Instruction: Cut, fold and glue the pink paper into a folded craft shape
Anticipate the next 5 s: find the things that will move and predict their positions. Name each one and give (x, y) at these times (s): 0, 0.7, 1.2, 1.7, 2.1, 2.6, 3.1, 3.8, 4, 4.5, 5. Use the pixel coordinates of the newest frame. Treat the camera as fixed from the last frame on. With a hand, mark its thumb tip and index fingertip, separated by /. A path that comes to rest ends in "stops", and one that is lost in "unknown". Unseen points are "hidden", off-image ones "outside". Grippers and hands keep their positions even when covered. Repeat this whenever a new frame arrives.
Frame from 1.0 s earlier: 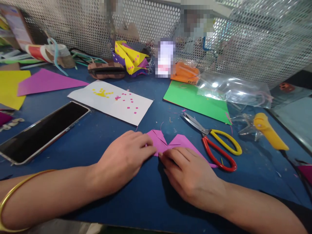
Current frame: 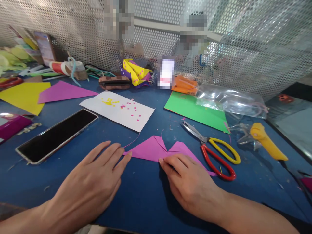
left hand: (120, 171)/(130, 158) (153, 179)/(158, 166) (151, 177)/(157, 160) (147, 175)/(150, 159) (126, 181)/(127, 158) (127, 180)/(128, 153) (126, 170)/(132, 150) (163, 160)/(163, 163) (165, 159)/(164, 162) (164, 164)/(162, 166) (166, 160)/(165, 165)
right hand: (169, 175)/(159, 162) (168, 176)/(160, 166) (176, 177)/(167, 165) (215, 186)/(201, 170) (218, 188)/(202, 171) (223, 188)/(209, 173) (221, 185)/(212, 172) (180, 165)/(179, 171) (181, 163)/(179, 171) (178, 164)/(176, 168) (177, 161)/(177, 167)

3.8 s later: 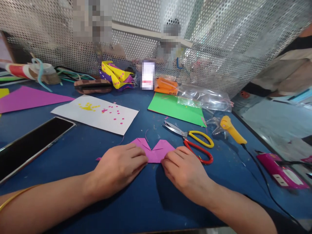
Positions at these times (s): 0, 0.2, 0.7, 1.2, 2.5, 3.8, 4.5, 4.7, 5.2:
left hand: (146, 161)/(147, 164) (148, 159)/(148, 162) (148, 164)/(147, 166) (150, 159)/(149, 165) (149, 151)/(140, 158) (150, 160)/(151, 161) (154, 187)/(153, 172) (160, 194)/(160, 169) (167, 192)/(161, 170)
right hand: (164, 162)/(164, 168) (164, 161)/(164, 168) (162, 162)/(160, 166) (161, 159)/(161, 165) (161, 159)/(163, 161) (165, 157)/(165, 157) (173, 158)/(171, 156) (173, 157)/(171, 154) (183, 157)/(183, 158)

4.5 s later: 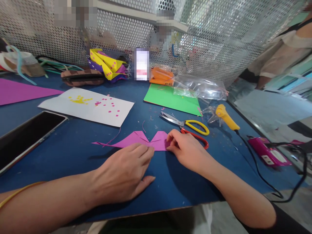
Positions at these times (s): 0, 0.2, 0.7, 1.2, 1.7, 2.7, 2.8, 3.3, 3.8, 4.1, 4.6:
left hand: (153, 174)/(152, 161) (159, 179)/(158, 157) (166, 178)/(159, 159) (165, 177)/(165, 153) (166, 177)/(164, 155) (163, 173)/(164, 156) (159, 161)/(163, 149) (146, 143)/(144, 150) (144, 143)/(142, 150) (137, 142)/(135, 149) (138, 143)/(134, 149)
right hand: (170, 147)/(169, 145) (170, 146)/(168, 143) (180, 146)/(180, 146) (181, 146)/(180, 144) (185, 157)/(175, 149) (170, 163)/(166, 150) (169, 163)/(166, 149) (154, 167)/(157, 146) (149, 167)/(150, 149) (151, 167)/(150, 148) (147, 168)/(144, 148)

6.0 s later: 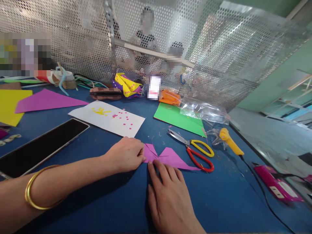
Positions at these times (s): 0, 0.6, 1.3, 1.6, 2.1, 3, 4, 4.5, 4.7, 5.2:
left hand: (142, 155)/(138, 159) (139, 155)/(136, 160) (136, 155)/(133, 160) (135, 155)/(132, 160) (134, 155)/(131, 160) (133, 154)/(130, 157) (125, 153)/(127, 155) (131, 177)/(132, 171) (124, 173)/(126, 163) (136, 181)/(146, 165)
right hand: (152, 183)/(147, 163) (151, 183)/(147, 162) (151, 183)/(144, 162) (151, 184)/(145, 163) (140, 183)/(138, 161) (139, 185)/(136, 160) (141, 184)/(137, 160) (141, 185)/(138, 162) (141, 185)/(141, 162) (140, 185)/(138, 164)

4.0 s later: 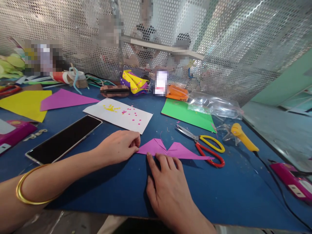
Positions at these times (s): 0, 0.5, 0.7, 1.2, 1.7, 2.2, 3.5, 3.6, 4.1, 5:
left hand: (135, 146)/(137, 148) (142, 169)/(142, 163) (135, 164)/(137, 156) (147, 172)/(155, 158) (146, 175)/(155, 158) (165, 177)/(164, 157) (166, 182)/(169, 161) (165, 182)/(167, 161) (125, 151)/(130, 141) (158, 155)/(156, 158)
right hand: (151, 175)/(147, 153) (151, 176)/(147, 155) (152, 176)/(150, 155) (150, 176)/(147, 157) (190, 172)/(184, 158) (188, 172)/(184, 157) (184, 171)/(181, 157) (175, 173)/(171, 158) (172, 173)/(168, 159) (176, 158)/(173, 161)

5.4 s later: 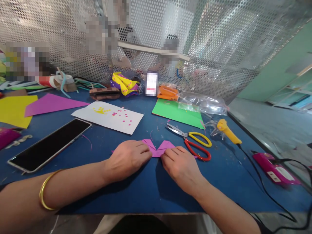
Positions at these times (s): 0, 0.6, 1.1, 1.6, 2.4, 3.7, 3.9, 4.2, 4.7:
left hand: (150, 155)/(148, 159) (153, 162)/(149, 166) (155, 161)/(151, 164) (155, 154)/(150, 159) (154, 153)/(145, 155) (160, 170)/(157, 164) (161, 172)/(159, 164) (168, 179)/(166, 165) (166, 179)/(166, 164)
right hand: (162, 157)/(163, 163) (162, 158)/(160, 163) (161, 159)/(160, 163) (162, 157)/(161, 160) (165, 156)/(166, 153) (170, 160)/(173, 155) (169, 159)/(175, 155) (171, 156)/(174, 154) (177, 158)/(183, 156)

